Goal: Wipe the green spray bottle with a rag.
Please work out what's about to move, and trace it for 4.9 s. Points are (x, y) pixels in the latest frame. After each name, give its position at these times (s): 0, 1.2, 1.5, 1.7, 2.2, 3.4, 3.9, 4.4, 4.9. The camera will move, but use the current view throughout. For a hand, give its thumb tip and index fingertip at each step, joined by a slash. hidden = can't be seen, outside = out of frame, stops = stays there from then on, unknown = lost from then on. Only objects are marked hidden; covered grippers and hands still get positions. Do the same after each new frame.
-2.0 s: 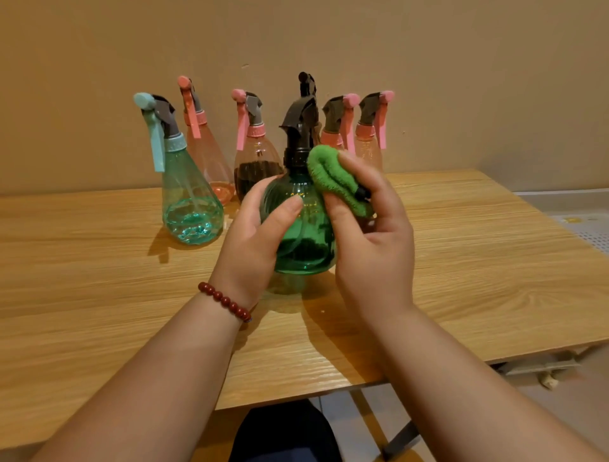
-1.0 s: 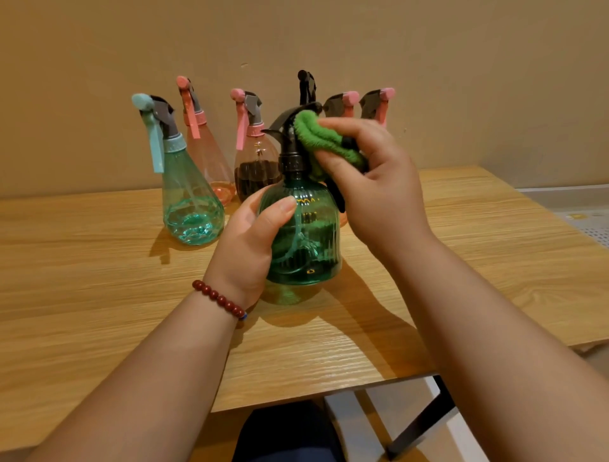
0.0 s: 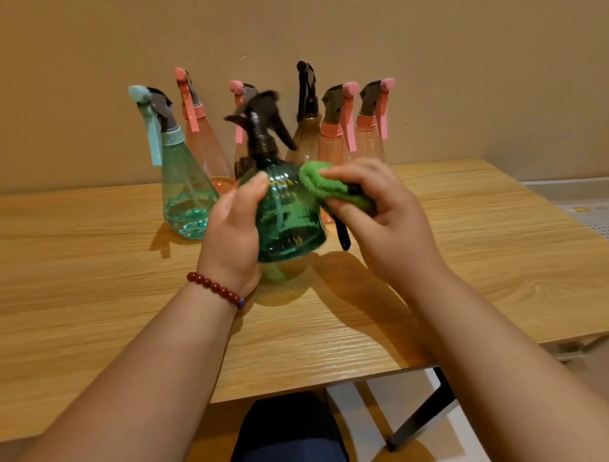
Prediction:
dark green spray bottle with black trigger: (281, 192) (285, 184) (280, 186) (276, 190) (276, 204) (313, 198) (293, 230) (281, 250) (294, 253)
green and black rag: (333, 188) (333, 198) (333, 195) (335, 223) (336, 244) (349, 246) (350, 252) (336, 254) (335, 217)
left hand: (271, 174)/(281, 177) (287, 174)/(286, 175) (297, 168)/(268, 170) (303, 191)/(259, 170) (304, 210)/(253, 176) (316, 185)/(280, 188) (308, 270)/(303, 176) (299, 285)/(296, 191) (302, 222)/(298, 198)
right hand: (330, 206)/(318, 175) (316, 202)/(319, 167) (330, 199)/(326, 163) (343, 205)/(340, 182) (348, 210)/(346, 207) (308, 219)/(337, 185) (303, 229)/(318, 200) (343, 209)/(327, 195) (334, 218)/(339, 179)

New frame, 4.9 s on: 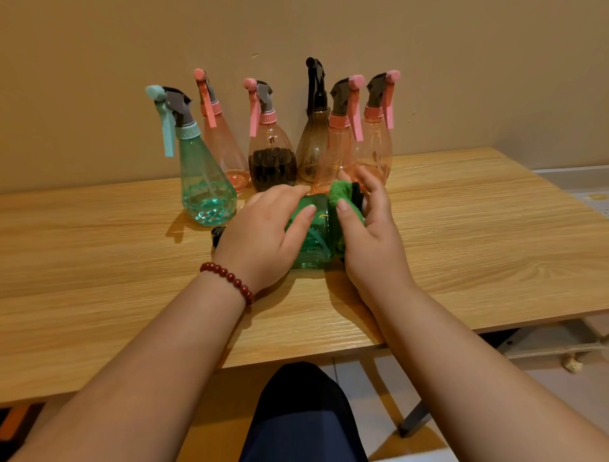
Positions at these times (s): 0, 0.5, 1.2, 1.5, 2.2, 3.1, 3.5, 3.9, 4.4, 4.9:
green and black rag: (343, 202) (340, 210) (338, 244) (339, 228) (344, 248) (350, 281) (350, 283) (347, 276) (343, 263) (338, 240)
left hand: (312, 207)/(308, 186) (310, 209)/(307, 195) (306, 207)/(304, 194) (303, 207)/(303, 193) (298, 207)/(300, 195) stops
right hand: (341, 202)/(346, 166) (336, 202)/(325, 180) (334, 203)/(328, 181) (334, 202)/(335, 188) (333, 222)/(331, 211) (327, 248)/(328, 243) (327, 255)/(332, 250) (327, 248)/(332, 247) (328, 226)/(326, 220) (326, 207)/(328, 194)

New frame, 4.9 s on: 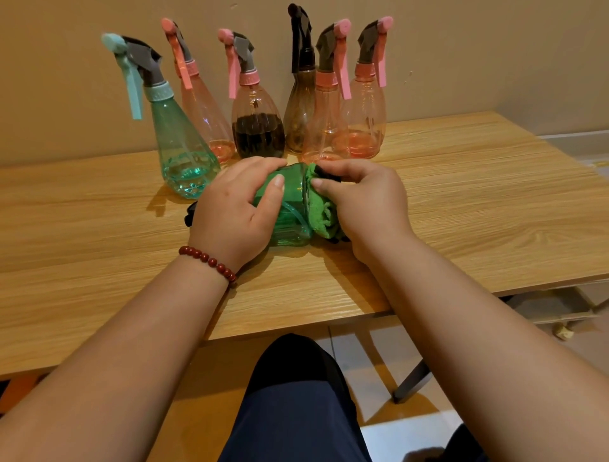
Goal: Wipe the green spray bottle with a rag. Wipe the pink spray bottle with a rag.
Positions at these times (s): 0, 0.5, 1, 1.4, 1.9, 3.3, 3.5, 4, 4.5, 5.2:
dark green spray bottle with black trigger: (285, 210) (286, 210) (286, 210) (286, 209) (284, 209) (290, 157) (283, 157) (346, 150) (429, 133) (426, 104)
green and black rag: (324, 208) (323, 210) (331, 240) (340, 259) (363, 195) (372, 221) stops
left hand: (274, 172)/(281, 160) (276, 173)/(283, 161) (274, 172)/(282, 162) (275, 172)/(281, 160) (273, 173)/(281, 160) (292, 159)/(284, 176) (294, 167)/(274, 153) (294, 165)/(295, 153) (340, 176)/(333, 166) (342, 168)/(338, 171)
right hand: (312, 174)/(314, 159) (314, 180)/(314, 170) (313, 209)/(316, 202) (318, 229)/(317, 223) (374, 201)/(353, 185) (292, 221)/(341, 146) (282, 227)/(328, 138) (322, 195)/(362, 130) (404, 149)/(452, 112) (407, 120)/(448, 101)

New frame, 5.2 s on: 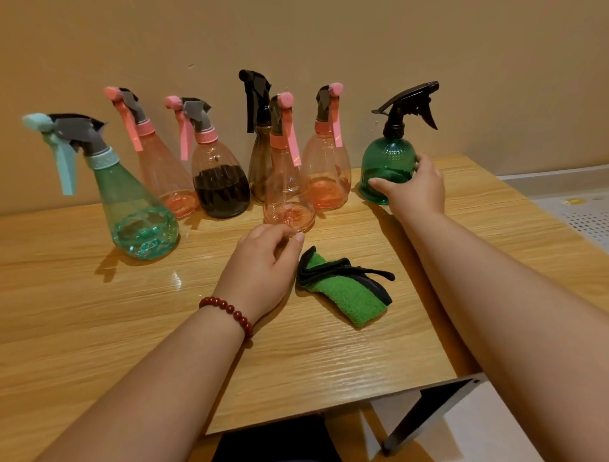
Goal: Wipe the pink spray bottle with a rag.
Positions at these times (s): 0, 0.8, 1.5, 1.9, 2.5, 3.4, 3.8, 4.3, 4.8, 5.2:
green and black rag: (346, 288) (346, 288) (346, 288) (346, 288) (312, 271) (263, 188) (252, 189) (287, 193) (240, 193) (241, 201)
pink conical spray bottle: (285, 173) (285, 173) (284, 176) (269, 188) (256, 204) (244, 193) (245, 193) (258, 194) (231, 177) (228, 181)
left hand: (299, 231)/(298, 229) (295, 227)/(298, 239) (244, 218)/(248, 210) (235, 206)/(226, 189) (263, 218)/(243, 184) (244, 193)/(250, 183) (236, 191)/(252, 179) (245, 195)/(259, 176) (220, 185)/(228, 175) (217, 180)/(225, 172)
right hand: (371, 174)/(412, 152) (370, 164)/(411, 148) (258, 207)/(304, 172) (267, 226)/(286, 186) (283, 264)/(309, 238) (258, 202)/(261, 166) (258, 215)/(256, 180) (278, 206)/(285, 167) (235, 234)/(228, 195) (238, 234)/(231, 196)

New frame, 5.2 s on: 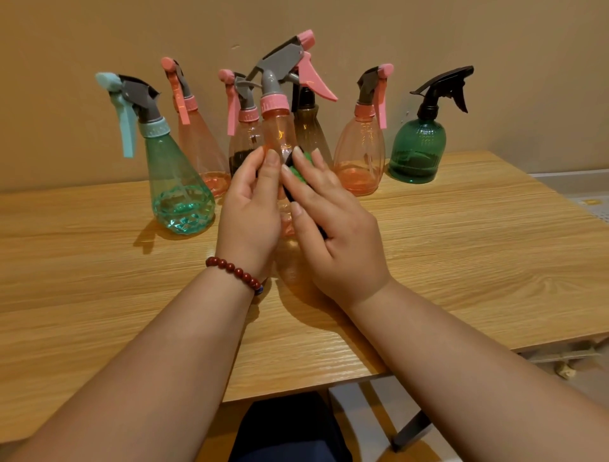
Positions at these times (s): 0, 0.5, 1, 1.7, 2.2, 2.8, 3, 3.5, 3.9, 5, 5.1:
green and black rag: (297, 171) (307, 176) (333, 200) (332, 198) (324, 179) (335, 193) (333, 175) (319, 176) (330, 179) (338, 177) (339, 176)
pink conical spray bottle: (282, 152) (291, 162) (305, 162) (309, 162) (304, 161) (310, 164) (311, 159) (299, 159) (306, 163) (313, 161) (312, 158)
left hand: (276, 149)/(281, 143) (287, 152)/(284, 146) (314, 167)/(309, 146) (311, 170)/(309, 151) (309, 166)/(313, 150) (317, 166)/(310, 153) (307, 163)/(316, 161) (301, 157)/(317, 166) (307, 163)/(319, 170) (316, 165)/(317, 155) (312, 163)/(320, 153)
right hand: (297, 201)/(288, 166) (310, 190)/(306, 154) (340, 178)/(335, 143) (343, 179)/(331, 153) (334, 183)/(326, 149) (346, 177)/(333, 155) (337, 179)/(335, 143) (327, 185)/(322, 151) (339, 179)/(330, 151) (346, 175)/(339, 145) (346, 178)/(341, 145)

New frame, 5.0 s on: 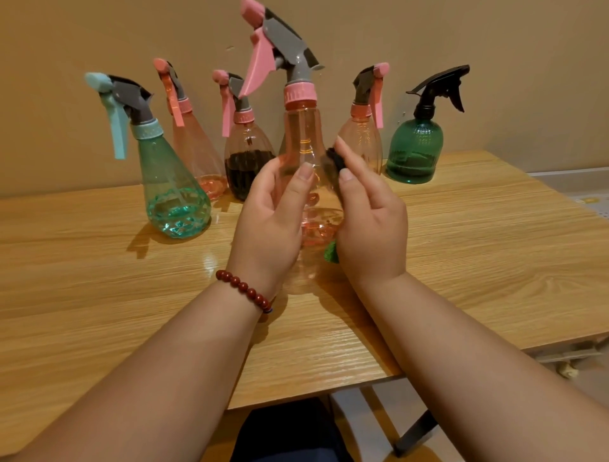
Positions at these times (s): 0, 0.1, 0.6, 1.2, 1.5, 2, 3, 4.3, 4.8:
green and black rag: (334, 176) (335, 176) (321, 176) (336, 186) (317, 175) (332, 169) (337, 185) (335, 190) (339, 186)
pink conical spray bottle: (308, 160) (308, 158) (300, 158) (308, 161) (295, 157) (309, 154) (308, 160) (295, 159) (306, 166)
left hand: (311, 164)/(312, 155) (307, 162)/(316, 152) (302, 159)/(312, 152) (305, 154)/(317, 158) (311, 161)/(310, 156) (297, 158)/(302, 153) (304, 164)/(313, 162) (297, 154)/(284, 146) (297, 169)/(303, 140)
right hand: (342, 175)/(334, 144) (342, 177)/(337, 144) (328, 183)/(323, 146) (348, 174)/(333, 144) (328, 185)/(318, 146) (341, 179)/(334, 141) (347, 171)/(334, 140) (345, 172)/(348, 135) (334, 175)/(332, 145)

